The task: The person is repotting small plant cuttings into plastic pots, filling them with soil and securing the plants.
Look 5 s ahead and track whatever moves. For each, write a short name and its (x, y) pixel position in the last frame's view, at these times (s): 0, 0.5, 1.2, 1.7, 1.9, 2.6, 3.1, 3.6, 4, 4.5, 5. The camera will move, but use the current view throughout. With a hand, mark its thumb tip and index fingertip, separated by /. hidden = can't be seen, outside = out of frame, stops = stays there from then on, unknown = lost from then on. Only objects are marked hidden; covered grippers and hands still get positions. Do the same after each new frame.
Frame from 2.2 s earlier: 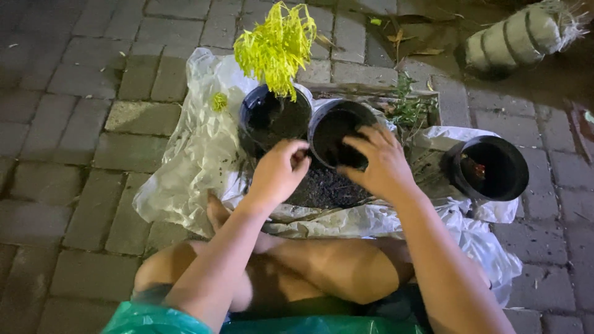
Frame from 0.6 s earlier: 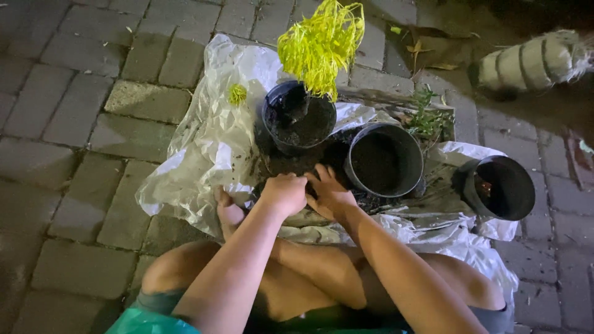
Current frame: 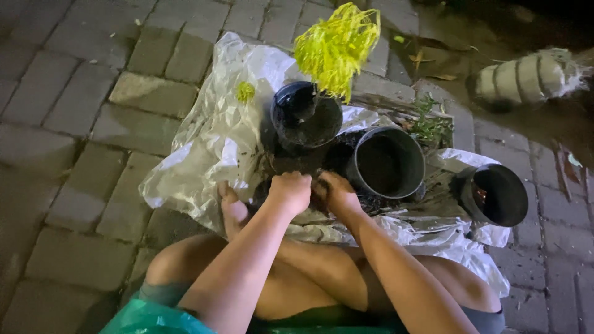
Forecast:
left hand: (301, 190)/(301, 189) (336, 162)/(336, 142) (328, 212)/(334, 193) (304, 199)/(302, 175) (298, 193)/(299, 177) (321, 190)/(327, 171) (357, 157)/(362, 141) (379, 153)/(384, 142) (345, 177)/(343, 163) (299, 191)/(304, 185) (310, 188)/(310, 176)
right hand: (315, 188)/(318, 184) (360, 165)/(358, 148) (383, 166)/(384, 148) (347, 209)/(339, 200) (347, 214)/(342, 199) (330, 189)/(324, 176) (380, 154)/(376, 145) (407, 160)/(405, 147) (398, 160)/(398, 156) (336, 211)/(333, 199) (324, 189)/(319, 176)

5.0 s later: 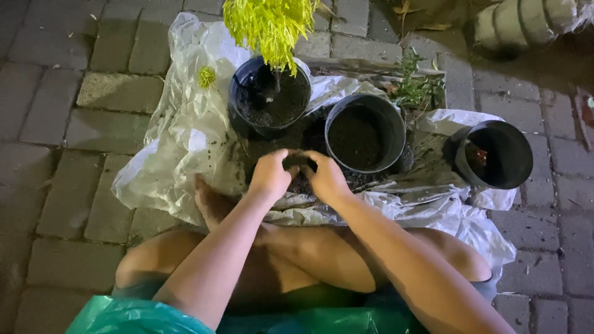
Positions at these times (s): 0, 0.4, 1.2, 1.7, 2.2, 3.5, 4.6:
black plastic pot with soil: (365, 135) (365, 135) (331, 143) (337, 146) (328, 148) (333, 149) (334, 152)
dark green leafy seedling: (411, 85) (411, 85) (407, 88) (432, 70) (341, 88) (351, 107) (342, 114)
left hand: (290, 170)/(291, 156) (322, 144)/(324, 124) (300, 153)/(292, 138) (307, 159)/(299, 139) (311, 159)/(298, 140) (322, 159)/(317, 155) (321, 156)/(319, 152)
right hand: (305, 169)/(299, 156) (331, 145)/(326, 132) (404, 131)/(403, 132) (391, 111)/(395, 109) (325, 142)/(338, 136) (354, 156)/(348, 153) (347, 163)/(345, 144)

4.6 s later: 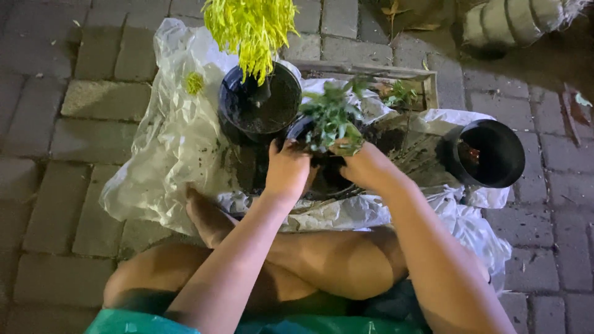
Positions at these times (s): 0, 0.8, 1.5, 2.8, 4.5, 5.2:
left hand: (313, 162)/(310, 159) (316, 166)/(311, 154) (317, 166)/(313, 153) (322, 172)/(317, 151) (328, 181)/(319, 153) (322, 178)/(314, 150)
right hand: (338, 169)/(337, 150) (385, 150)/(372, 138) (412, 149)/(415, 151) (367, 149)/(353, 154) (346, 165)/(344, 150) (353, 190)/(356, 186)

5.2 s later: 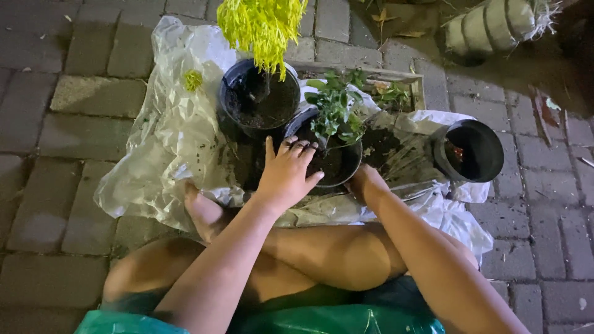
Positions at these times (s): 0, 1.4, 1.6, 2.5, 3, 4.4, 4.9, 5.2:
black plastic pot with soil: (327, 151) (327, 151) (327, 151) (327, 151) (328, 150) (328, 128) (332, 138) (330, 141)
dark green leafy seedling: (336, 111) (336, 111) (336, 111) (336, 111) (328, 101) (317, 69) (343, 87) (352, 97)
left hand: (321, 175)/(313, 148) (321, 189)/(317, 150) (322, 188)/(319, 156) (329, 175)/(306, 148) (302, 165)/(291, 147) (297, 147)/(282, 127) (308, 158)/(292, 140) (308, 162)/(292, 142)
right hand: (348, 189)/(350, 185) (338, 155)/(335, 144) (340, 153)/(338, 147) (356, 146)/(353, 140) (360, 148)/(370, 132) (317, 182)/(316, 161) (330, 175)/(346, 167) (358, 160)/(353, 166)

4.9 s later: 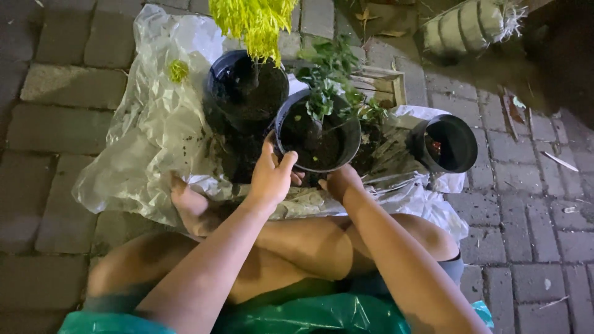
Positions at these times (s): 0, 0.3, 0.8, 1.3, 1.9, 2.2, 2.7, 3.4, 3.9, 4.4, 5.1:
black plastic pot with soil: (317, 132) (315, 135) (314, 143) (312, 140) (316, 140) (316, 140) (316, 140) (316, 140) (316, 140) (314, 140) (312, 119)
dark green leafy seedling: (328, 82) (336, 91) (339, 100) (338, 98) (340, 97) (340, 97) (340, 97) (340, 97) (340, 97) (336, 96) (302, 62)
left hand: (294, 152)/(277, 134) (293, 155)/(277, 136) (293, 154)/(278, 138) (296, 155)/(274, 129) (302, 161)/(293, 137) (324, 177)/(307, 158) (305, 180)/(307, 152) (310, 185)/(312, 154) (323, 172)/(312, 141) (291, 161)/(269, 127) (278, 139)/(261, 108)
right hand: (314, 170)/(329, 163) (340, 156)/(335, 162) (359, 117)/(367, 107) (322, 140)/(329, 140) (328, 161)/(331, 139) (325, 155)/(331, 145) (320, 154)/(327, 145) (331, 156)/(336, 137) (357, 141)/(372, 123) (365, 159)/(366, 150) (326, 157)/(329, 142)

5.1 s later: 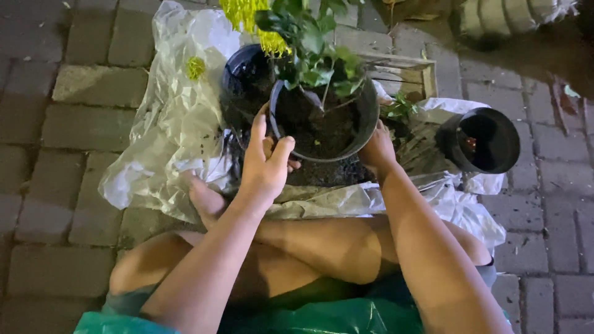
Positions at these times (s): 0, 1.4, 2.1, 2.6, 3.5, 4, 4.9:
black plastic pot with soil: (324, 115) (329, 124) (329, 140) (327, 145) (333, 114) (332, 88) (327, 81)
dark green leafy seedling: (314, 54) (352, 61) (349, 93) (349, 99) (356, 44) (355, 26) (349, 16)
left hand: (287, 138)/(270, 104) (296, 145)/(280, 118) (296, 157)/(286, 128) (300, 157)/(287, 129) (303, 138)/(288, 109) (296, 111)/(279, 79) (291, 111)/(276, 74)
right hand: (342, 153)/(346, 137) (338, 184)/(334, 178) (375, 108)/(372, 105) (335, 144)/(338, 137) (331, 179)/(333, 173) (306, 138)/(316, 137) (295, 155)/(308, 157)

